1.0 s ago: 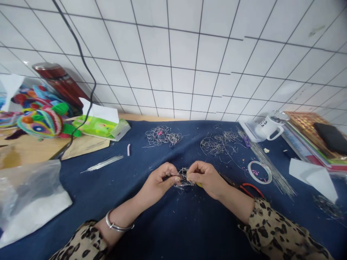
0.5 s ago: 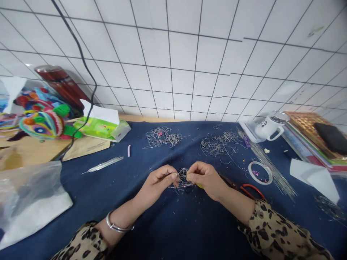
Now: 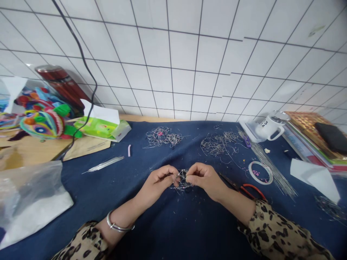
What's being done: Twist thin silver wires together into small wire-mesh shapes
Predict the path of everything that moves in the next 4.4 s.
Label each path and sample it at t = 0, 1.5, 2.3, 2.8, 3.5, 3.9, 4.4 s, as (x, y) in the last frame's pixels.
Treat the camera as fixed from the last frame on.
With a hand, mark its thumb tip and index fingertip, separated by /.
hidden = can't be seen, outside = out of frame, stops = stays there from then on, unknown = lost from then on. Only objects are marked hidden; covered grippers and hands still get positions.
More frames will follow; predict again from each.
left hand: (177, 175)/(179, 178) (178, 178)/(179, 181) (180, 183)/(180, 184) (181, 184)/(181, 186) (180, 182)/(180, 184) (180, 181)/(179, 184) (181, 184)/(182, 183)

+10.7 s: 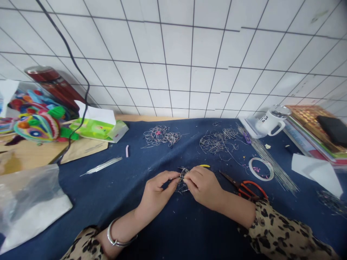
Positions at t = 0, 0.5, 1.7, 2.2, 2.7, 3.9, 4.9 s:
small silver wire-mesh piece: (182, 182) (183, 182) (183, 183) (182, 184) (183, 183) (182, 183) (190, 178)
left hand: (177, 180)/(180, 176) (177, 181)/(180, 180) (179, 180)/(181, 177) (180, 180)/(180, 177) (179, 180)/(178, 175) (179, 180)/(180, 175) (188, 171)/(188, 170)
right hand: (187, 179)/(187, 182) (187, 179)/(186, 183) (186, 179)/(185, 183) (187, 179)/(185, 184) (187, 179)/(185, 183) (188, 179)/(187, 184) (195, 168)/(194, 172)

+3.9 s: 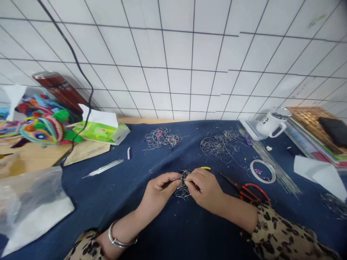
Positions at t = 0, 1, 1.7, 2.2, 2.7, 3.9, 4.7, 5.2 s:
small silver wire-mesh piece: (183, 186) (191, 180) (189, 180) (189, 181) (187, 181) (190, 185) (188, 185) (177, 185)
left hand: (180, 182)/(181, 177) (189, 173)/(189, 172) (187, 174)/(188, 171) (189, 174)/(188, 173) (186, 174)/(185, 174) (186, 179)/(187, 179) (183, 179)/(184, 181) (175, 179)/(174, 178)
right hand: (189, 181)/(188, 186) (196, 171)/(195, 175) (196, 172)/(194, 176) (195, 173)/(194, 178) (194, 173)/(192, 179) (192, 175)/(189, 175) (197, 172)/(194, 174) (246, 191)/(246, 193)

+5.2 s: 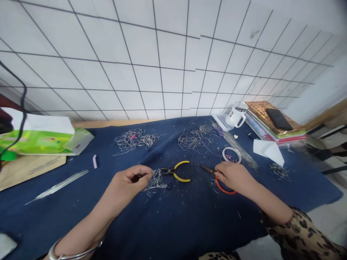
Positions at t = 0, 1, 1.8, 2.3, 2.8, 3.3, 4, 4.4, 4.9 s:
small silver wire-mesh piece: (155, 180) (152, 180) (154, 179) (155, 183) (157, 183) (158, 183) (158, 185) (158, 188) (157, 189)
yellow-handled pliers: (175, 171) (175, 164) (172, 168) (175, 173) (177, 172) (177, 172) (176, 171) (177, 174) (176, 174)
left hand: (153, 175)/(152, 174) (149, 172)/(151, 173) (154, 171)/(154, 173) (154, 174)/(156, 174) (156, 174)/(158, 174) (157, 174)/(159, 175) (158, 175)/(160, 176) (157, 178)/(159, 181) (157, 178)/(157, 182)
right hand: (218, 173)/(219, 174) (183, 171)/(181, 166) (176, 169)/(180, 179) (175, 169)/(174, 181) (176, 168)/(176, 181) (177, 169)/(178, 181) (178, 170)/(179, 180) stops

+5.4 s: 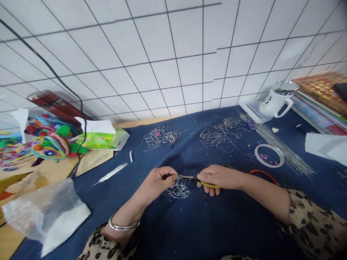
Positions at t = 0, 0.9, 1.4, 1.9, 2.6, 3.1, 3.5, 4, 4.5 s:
small silver wire-mesh piece: (178, 188) (179, 183) (182, 187) (177, 190) (175, 188) (179, 176) (177, 172) stops
yellow-handled pliers: (198, 181) (197, 176) (197, 178) (197, 180) (198, 182) (197, 178) (194, 183) (189, 185) (185, 189)
left hand: (177, 176)/(178, 180) (174, 176)/(176, 179) (176, 179)/(179, 183) (177, 178)/(177, 183) (178, 175)/(176, 180) (173, 172)/(174, 175) (172, 170)/(174, 172) stops
right hand: (198, 175)/(200, 187) (200, 174)/(201, 185) (200, 176)/(203, 187) (198, 175)/(200, 187) (199, 171)/(197, 191) (198, 170)/(195, 185) (195, 173)/(192, 189) (190, 175)/(187, 191) (188, 186)/(183, 194)

